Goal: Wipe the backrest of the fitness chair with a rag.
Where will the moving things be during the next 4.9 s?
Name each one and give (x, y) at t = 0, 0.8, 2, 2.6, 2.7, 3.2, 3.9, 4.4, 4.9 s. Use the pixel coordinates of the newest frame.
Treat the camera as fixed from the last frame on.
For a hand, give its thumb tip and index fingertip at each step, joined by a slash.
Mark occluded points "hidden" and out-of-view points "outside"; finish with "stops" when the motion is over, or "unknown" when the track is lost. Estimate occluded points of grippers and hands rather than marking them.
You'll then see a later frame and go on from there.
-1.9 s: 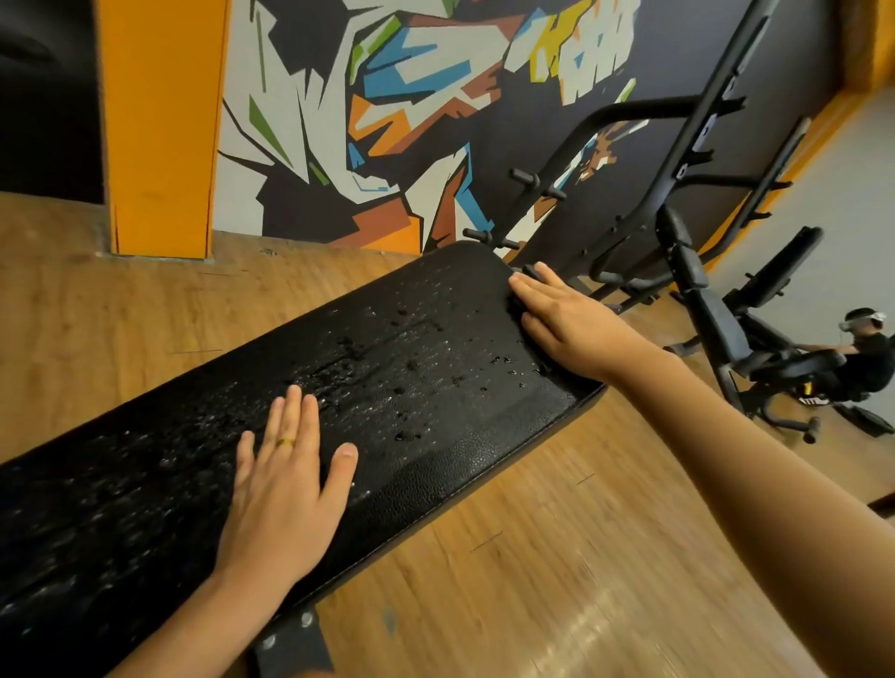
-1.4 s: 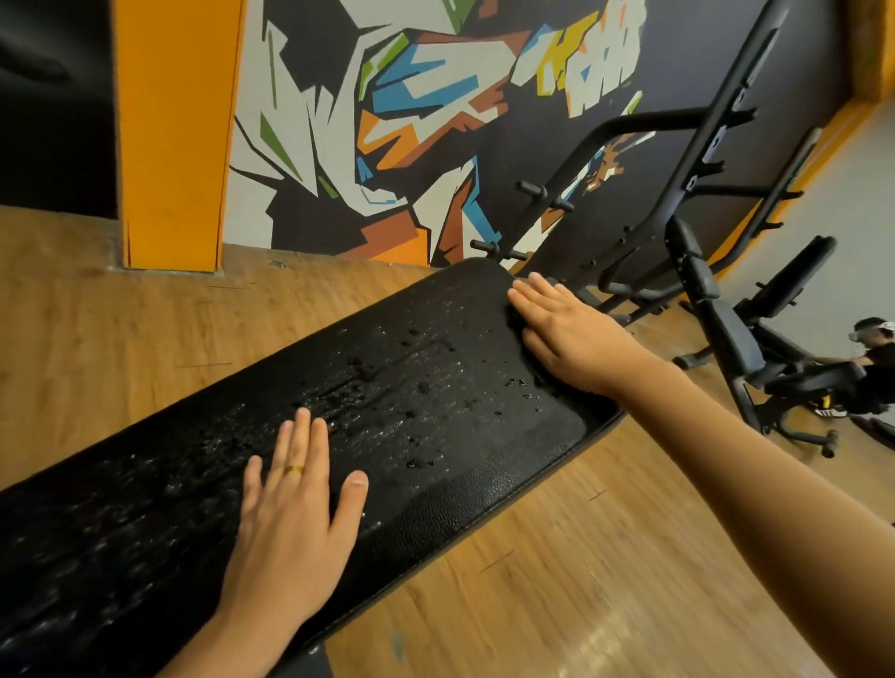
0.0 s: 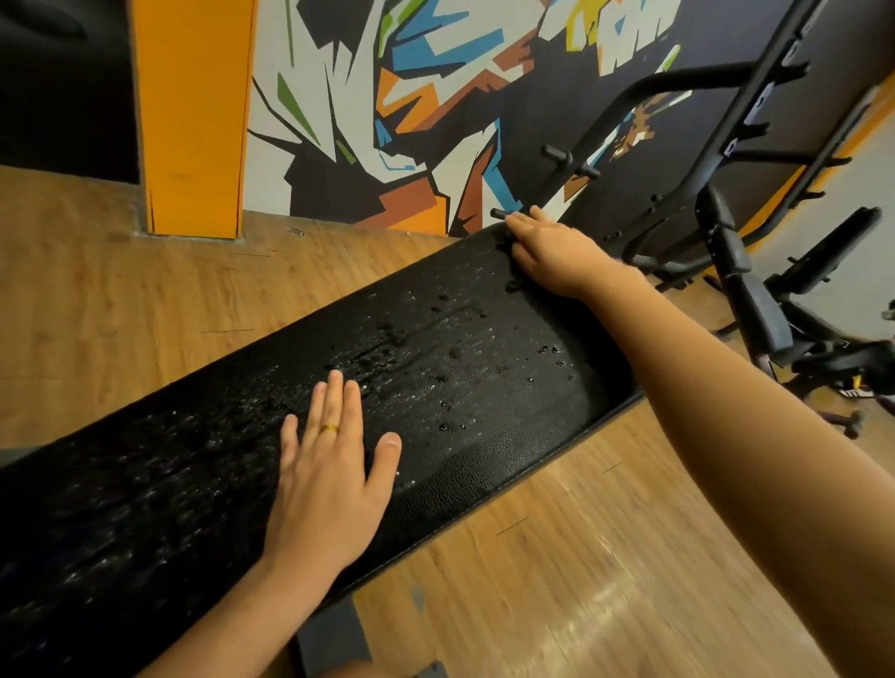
small dark gray rag: (510, 252) (542, 282) (550, 294) (499, 274) (482, 274) (504, 241) (463, 258) (435, 271) (358, 303)
left hand: (388, 433)/(346, 375) (386, 432)/(344, 376) (539, 275)/(574, 261) (482, 276)/(510, 249) (463, 274)/(496, 246) (490, 238)/(524, 221) (448, 257)/(480, 232) (417, 269)/(451, 245) (341, 315)/(377, 290)
right hand: (515, 244)/(508, 226) (553, 284)/(541, 247) (557, 323)/(609, 271) (504, 320)/(555, 287) (492, 323)/(552, 289) (492, 323)/(550, 289) (491, 325)/(551, 292) (491, 324)/(550, 291) (382, 369)/(433, 317)

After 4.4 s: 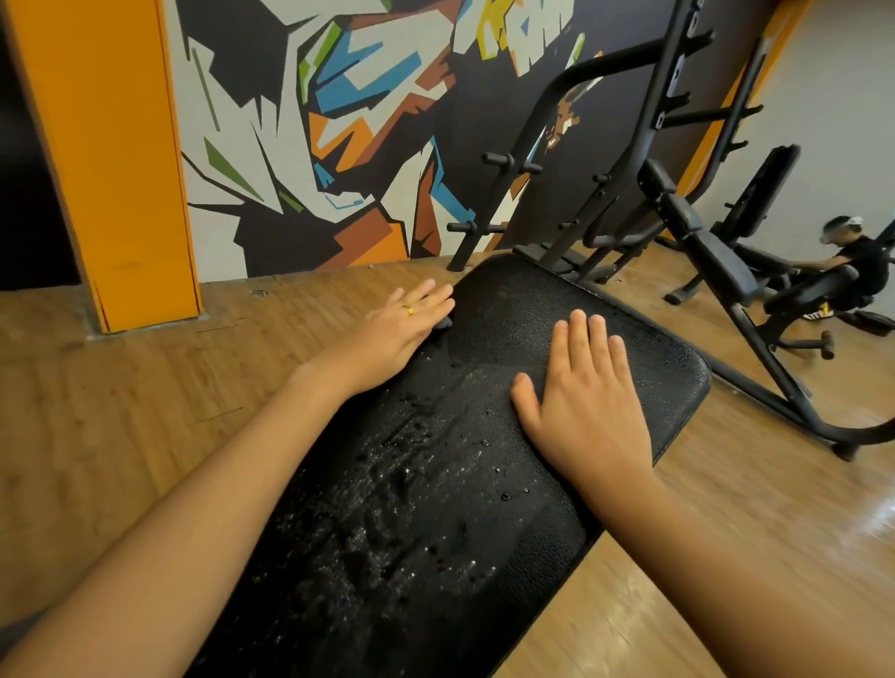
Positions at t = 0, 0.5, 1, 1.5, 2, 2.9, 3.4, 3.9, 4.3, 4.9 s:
small dark gray rag: (441, 323) (371, 378) (320, 426) (285, 459) (240, 500) (111, 596) (112, 592) (59, 654) outside outside
left hand: (422, 326)/(451, 293) (356, 394)/(387, 359) (306, 441)/(338, 401) (274, 469)/(306, 422) (225, 516)/(257, 460) (111, 631)/(148, 560) (114, 628)/(154, 564) (49, 677)/(90, 603) outside outside
right hand: (521, 371)/(568, 320) (429, 454)/(462, 380) (382, 536)/(425, 450) (381, 534)/(424, 447) (384, 532)/(427, 445) (378, 534)/(422, 447) outside/(271, 612) outside/(271, 612) outside/(270, 612) outside/(266, 622)

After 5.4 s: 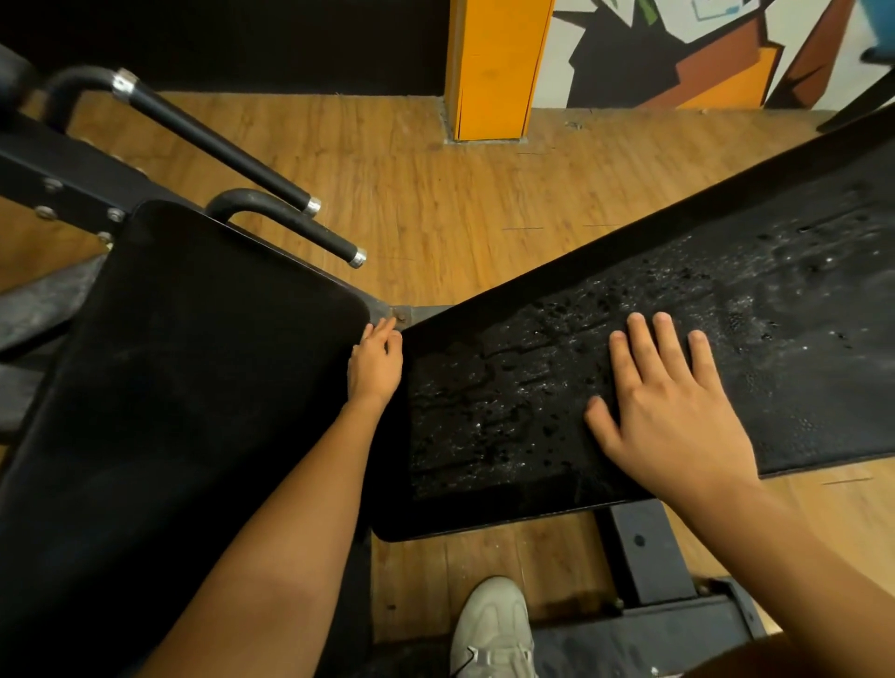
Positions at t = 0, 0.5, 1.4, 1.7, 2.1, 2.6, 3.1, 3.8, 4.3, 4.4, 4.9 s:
small dark gray rag: (392, 340) (395, 342) (398, 342) (399, 343) (391, 390) (399, 355) (401, 424) (399, 335) (398, 415) (397, 400) (405, 463)
left hand: (393, 331)/(393, 320) (397, 346)/(392, 321) (397, 346)/(388, 323) (401, 347)/(395, 324) (402, 393)/(395, 365) (403, 363)/(399, 338) (414, 433)/(403, 397) (401, 343)/(395, 323) (409, 423)/(402, 390) (408, 403)/(401, 373) (419, 475)/(410, 436)

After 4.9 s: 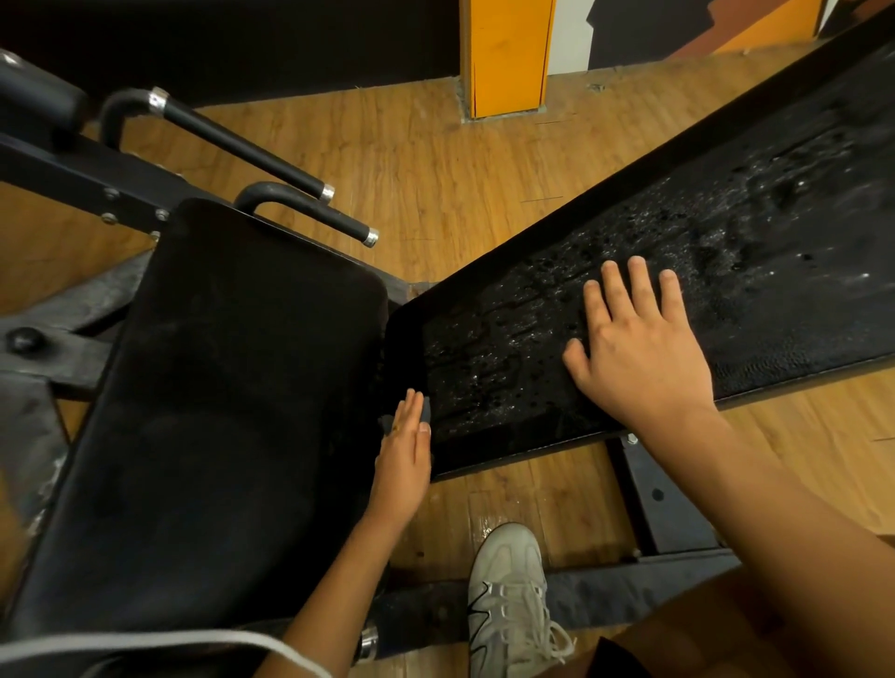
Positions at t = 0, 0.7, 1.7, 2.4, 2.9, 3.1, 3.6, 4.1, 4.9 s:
small dark gray rag: (413, 415) (429, 450) (461, 436) (511, 424) (510, 420) (505, 421) (603, 386) (630, 384) (703, 338)
left hand: (424, 425)/(416, 392) (444, 460)/(431, 423) (480, 448)/(467, 406) (539, 433)/(526, 386) (530, 435)/(518, 386) (540, 433)/(524, 385) (660, 396)/(644, 336) (669, 405)/(653, 345) (783, 361)/(760, 298)
right hand: (573, 335)/(605, 281) (572, 333)/(603, 281) (574, 333)/(603, 281) (575, 336)/(602, 281) (581, 340)/(595, 286) (634, 320)/(648, 271) (877, 226)/outside (885, 223)/outside (881, 227)/outside

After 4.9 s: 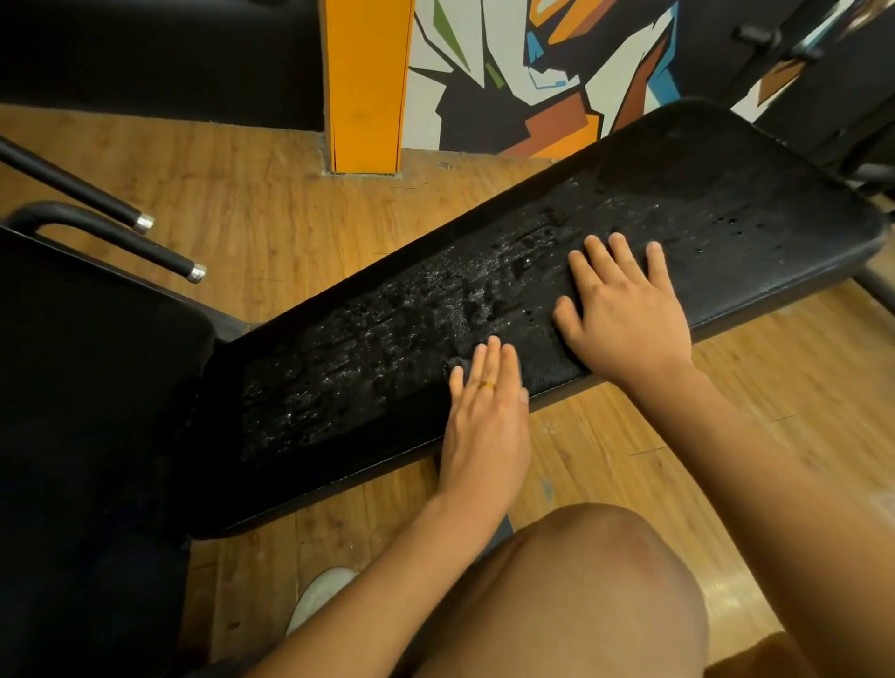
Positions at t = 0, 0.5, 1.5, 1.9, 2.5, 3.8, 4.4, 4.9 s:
small dark gray rag: (464, 370) (486, 368) (595, 317) (607, 318) (676, 326) (739, 252) (715, 217) (711, 214)
left hand: (513, 387)/(501, 340) (512, 395)/(499, 346) (638, 333)/(631, 276) (625, 334)/(620, 279) (663, 319)/(657, 267) (569, 333)/(556, 286) (541, 305)/(513, 263) (545, 308)/(514, 263)
right hand: (560, 292)/(579, 252) (701, 240)/(714, 192) (706, 237)/(716, 197) (710, 237)/(719, 198) (708, 303)/(679, 265) (751, 271)/(749, 242) (723, 206)/(712, 166) (712, 212)/(701, 178)

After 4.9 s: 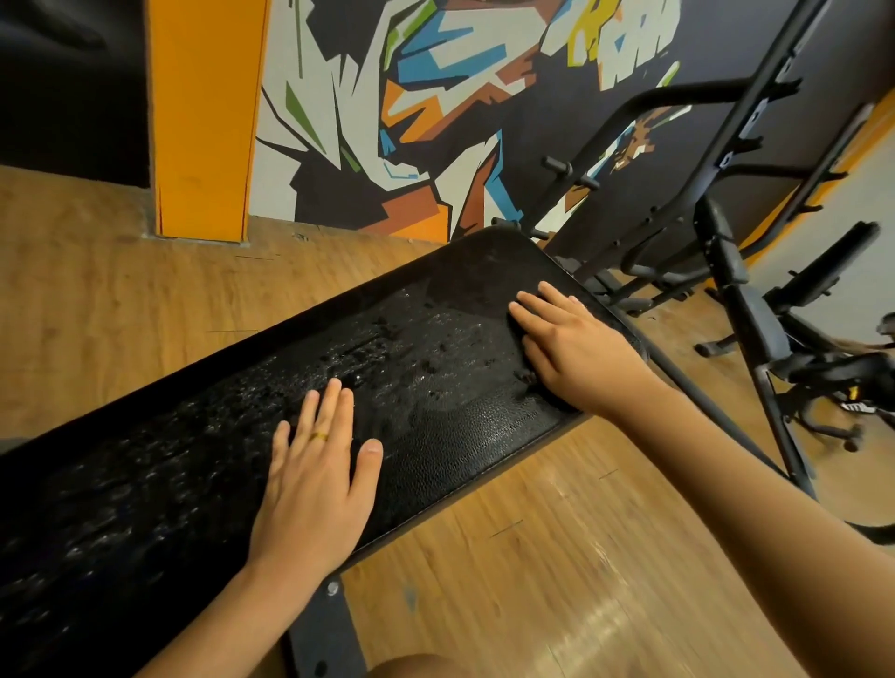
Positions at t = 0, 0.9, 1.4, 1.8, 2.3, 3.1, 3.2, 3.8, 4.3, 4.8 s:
small dark gray rag: (523, 335) (494, 325) (486, 330) (461, 301) (506, 374) (435, 301) (441, 311) (500, 391) (496, 387) (425, 293)
right hand: (523, 335)/(513, 301) (499, 321)/(483, 284) (488, 322)/(477, 291) (464, 290)/(452, 261) (519, 372)/(495, 338) (437, 292)/(424, 265) (445, 300)/(428, 272) (507, 383)/(486, 342) (494, 366)/(478, 332) (422, 282)/(414, 277)

